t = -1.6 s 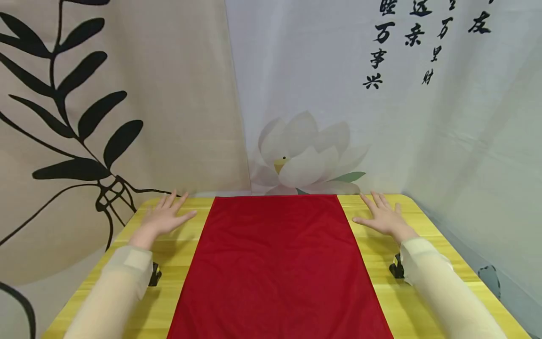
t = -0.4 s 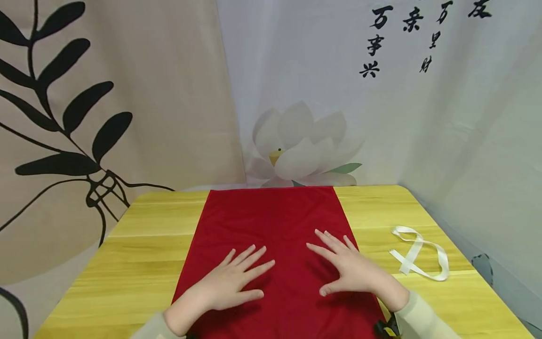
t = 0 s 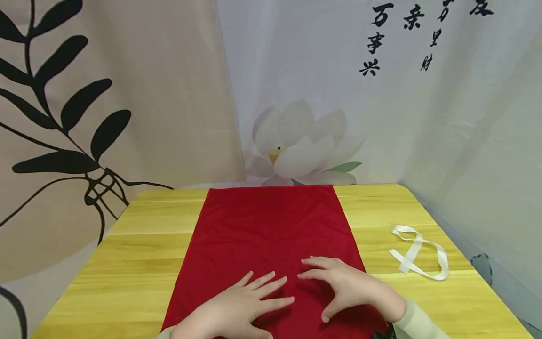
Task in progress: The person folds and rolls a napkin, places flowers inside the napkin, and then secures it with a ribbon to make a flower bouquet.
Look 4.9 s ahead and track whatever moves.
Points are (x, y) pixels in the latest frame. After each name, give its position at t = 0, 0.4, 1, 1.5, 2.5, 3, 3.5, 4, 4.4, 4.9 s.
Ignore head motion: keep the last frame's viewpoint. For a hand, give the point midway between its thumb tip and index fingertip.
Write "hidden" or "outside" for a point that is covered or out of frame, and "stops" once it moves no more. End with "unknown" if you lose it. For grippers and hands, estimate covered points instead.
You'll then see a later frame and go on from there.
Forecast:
left hand: (280, 318) (276, 336) (274, 336) (275, 337) (271, 338) outside (270, 332) (265, 327) stops
right hand: (305, 298) (316, 322) (329, 330) (329, 327) (340, 297) (346, 284) (348, 276) (344, 269) (348, 262) (347, 265)

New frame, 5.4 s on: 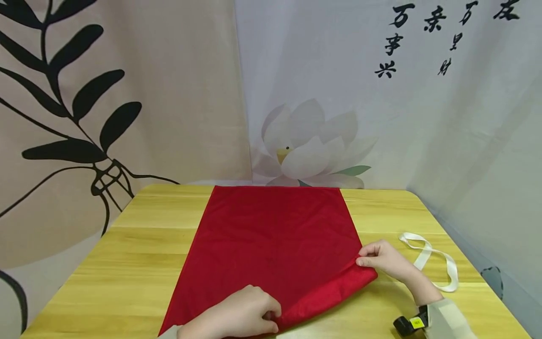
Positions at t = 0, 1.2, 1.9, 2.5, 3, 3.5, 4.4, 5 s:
red satin napkin: (274, 252) (273, 253) (273, 253) (270, 252) (267, 250) (265, 250) (259, 249) (259, 248)
left hand: (272, 328) (266, 325) (261, 314) (256, 303) (251, 297) (246, 288) (236, 273) (235, 267)
right hand: (353, 263) (347, 250) (335, 231) (327, 217) (319, 208) (314, 202) (305, 197) (304, 197)

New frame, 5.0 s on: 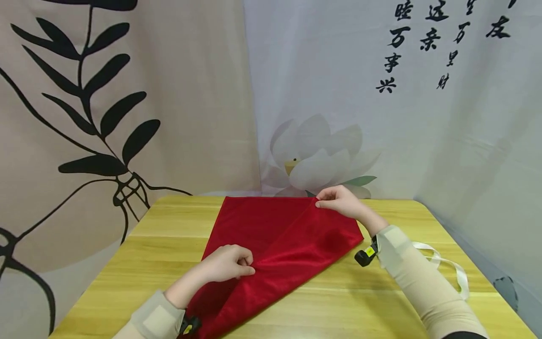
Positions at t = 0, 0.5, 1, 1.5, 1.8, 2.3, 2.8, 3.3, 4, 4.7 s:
red satin napkin: (269, 253) (268, 252) (265, 252) (263, 251) (259, 251) (259, 250) (258, 248) stops
left hand: (246, 272) (244, 266) (240, 262) (236, 259) (232, 257) (228, 251) (223, 252) (218, 250) (214, 252) (211, 253)
right hand: (311, 205) (310, 205) (306, 203) (299, 202) (294, 202) (289, 198) (279, 194) (273, 193) (266, 191) (261, 193)

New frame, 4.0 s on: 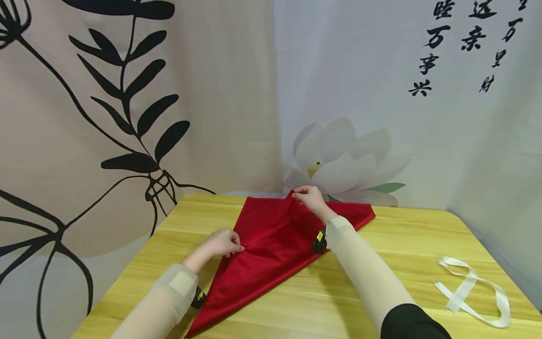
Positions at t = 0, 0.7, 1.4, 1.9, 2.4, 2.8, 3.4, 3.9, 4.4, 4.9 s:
left hand: (235, 250) (232, 251) (229, 251) (227, 251) (225, 252) (224, 251) (222, 246) stops
right hand: (288, 194) (283, 195) (278, 192) (274, 193) (268, 194) (264, 197) (260, 199) (256, 198) stops

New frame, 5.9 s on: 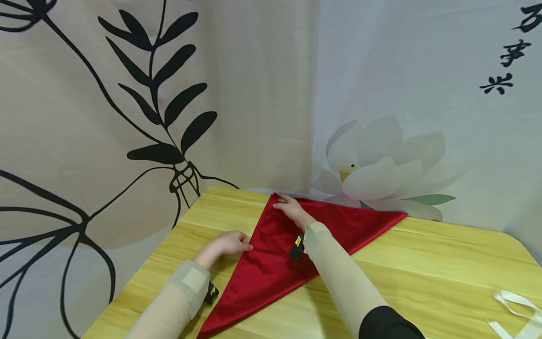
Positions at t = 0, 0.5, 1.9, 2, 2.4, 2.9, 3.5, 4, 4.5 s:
left hand: (242, 246) (241, 246) (241, 248) (241, 248) (240, 249) (246, 290) (225, 330) outside (214, 322)
right hand: (271, 199) (271, 198) (270, 241) (268, 253) (250, 286) (241, 301) (246, 300) (246, 300) (236, 321)

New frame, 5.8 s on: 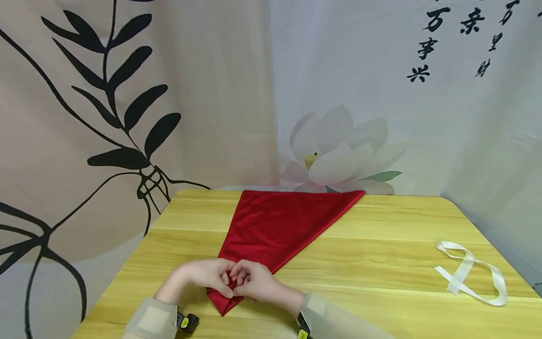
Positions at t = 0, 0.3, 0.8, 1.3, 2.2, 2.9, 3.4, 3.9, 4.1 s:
left hand: (230, 288) (229, 290) (226, 291) (207, 291) (209, 289) (219, 287) (218, 287) (215, 291) (214, 290)
right hand: (228, 286) (226, 285) (227, 285) (229, 284) (233, 278) (242, 285) (236, 291) stops

